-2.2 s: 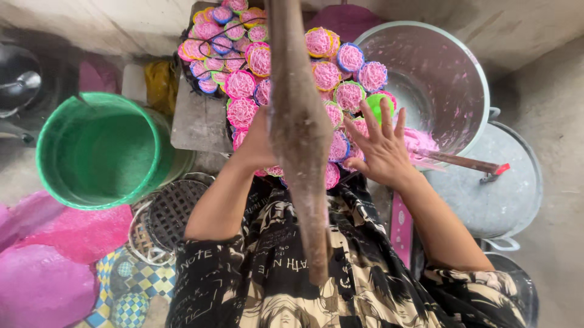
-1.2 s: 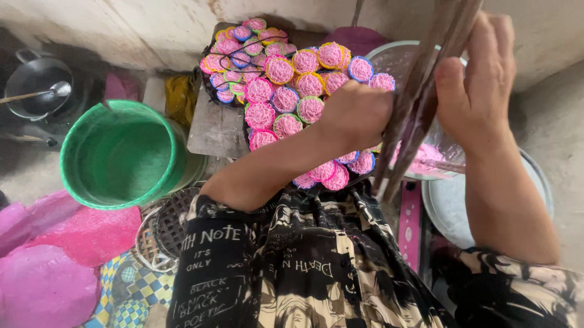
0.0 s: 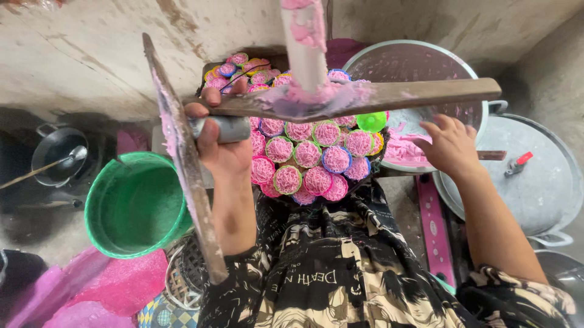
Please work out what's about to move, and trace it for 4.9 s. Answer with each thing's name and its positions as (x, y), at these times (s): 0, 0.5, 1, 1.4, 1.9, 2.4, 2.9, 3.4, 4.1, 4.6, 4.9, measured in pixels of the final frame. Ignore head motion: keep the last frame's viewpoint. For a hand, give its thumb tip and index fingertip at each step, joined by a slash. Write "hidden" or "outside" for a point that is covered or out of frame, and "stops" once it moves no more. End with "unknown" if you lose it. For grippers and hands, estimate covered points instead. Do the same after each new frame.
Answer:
wooden press handle with white plunger: (312, 98) (331, 111) (313, 125) (326, 119) (385, 118) (385, 124) (380, 162) (385, 171) (390, 152) (400, 160) (385, 157)
wooden press handle with metal barrel: (181, 141) (200, 134) (180, 139) (207, 115) (280, 87) (279, 97) (357, 109) (403, 127) (397, 102) (426, 117) (396, 106)
wooden-handled spatula: (484, 155) (444, 159) (465, 137) (433, 142) (427, 143) (464, 136) (547, 87) (571, 86) outside outside outside
left hand: (215, 127)/(201, 112) (251, 123)/(229, 115) (232, 134)/(212, 122) (257, 121)/(239, 102) (322, 110)/(320, 102) (328, 112)/(314, 89) (369, 125)/(371, 109) (397, 128)/(393, 118) (394, 105)/(386, 97) (417, 121)/(410, 105) (391, 109)/(386, 101)
right hand: (415, 142)/(423, 124) (442, 158)/(460, 160) (478, 148)/(479, 150) (414, 157)/(416, 158) (395, 170)/(395, 167) (445, 162)/(452, 160) (541, 125)/(533, 114) (571, 100)/(561, 76) outside (497, 108)/(506, 90) (569, 93)/outside

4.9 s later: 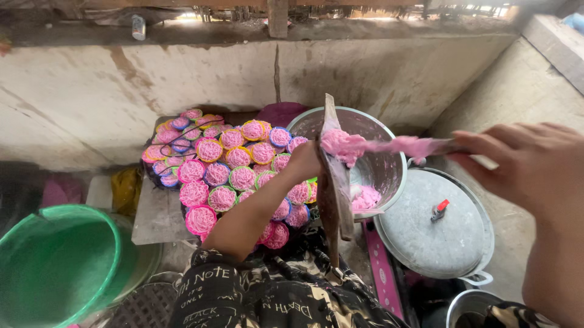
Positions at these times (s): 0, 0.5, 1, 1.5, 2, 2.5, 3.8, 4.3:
wooden press handle with white plunger: (328, 205) (341, 211) (338, 209) (331, 209) (335, 216) (328, 207) (332, 206) (327, 216)
wooden press handle with metal barrel: (335, 159) (325, 152) (355, 171) (340, 157) (352, 170) (338, 156) (341, 166) (330, 154)
wooden-handled spatula: (436, 146) (430, 157) (412, 156) (445, 149) (402, 158) (438, 154) (382, 153) (387, 163)
left hand: (331, 162)/(327, 155) (331, 152)/(331, 142) (345, 170)/(340, 164) (330, 163)/(329, 156) (342, 171)/(337, 165) (333, 162)/(327, 156) (334, 166)/(331, 158) (318, 139)/(329, 147)
right hand: (446, 151)/(458, 137) (445, 165)/(448, 150) (422, 163)/(437, 155) (461, 152)/(468, 138) (409, 160)/(411, 149) (450, 159)/(454, 146) (393, 166)/(400, 157) (397, 175)/(401, 166)

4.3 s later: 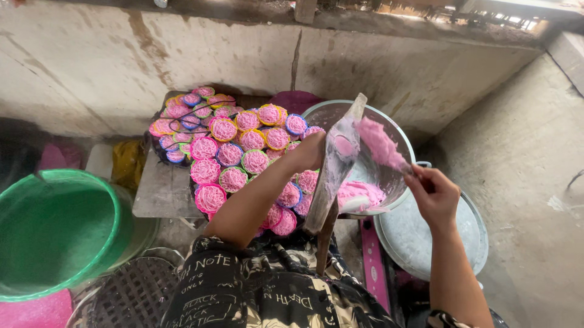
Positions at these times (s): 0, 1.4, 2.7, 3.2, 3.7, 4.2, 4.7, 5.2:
wooden press handle with white plunger: (331, 210) (388, 189) (379, 143) (405, 130) (381, 149) (382, 157) (375, 158) (368, 140)
wooden press handle with metal barrel: (341, 149) (248, 163) (328, 172) (365, 154) (355, 162) (357, 165) (350, 162) (342, 139)
wooden-handled spatula: (400, 164) hidden (384, 196) (384, 196) hidden hidden hidden hidden
left hand: (331, 132)/(342, 141) (255, 185)/(287, 118) (301, 122)/(328, 67) (327, 51)/(357, 51) (301, 75)/(321, 75) (306, 79)/(324, 85) (307, 78)/(319, 88) unknown
right hand: (407, 177)/(413, 168) (411, 215)/(373, 161) (430, 206)/(354, 213) (450, 166)/(403, 191) (423, 188)/(399, 198) (417, 196)/(408, 203) (405, 202)/(399, 199) (374, 198)/(370, 183)

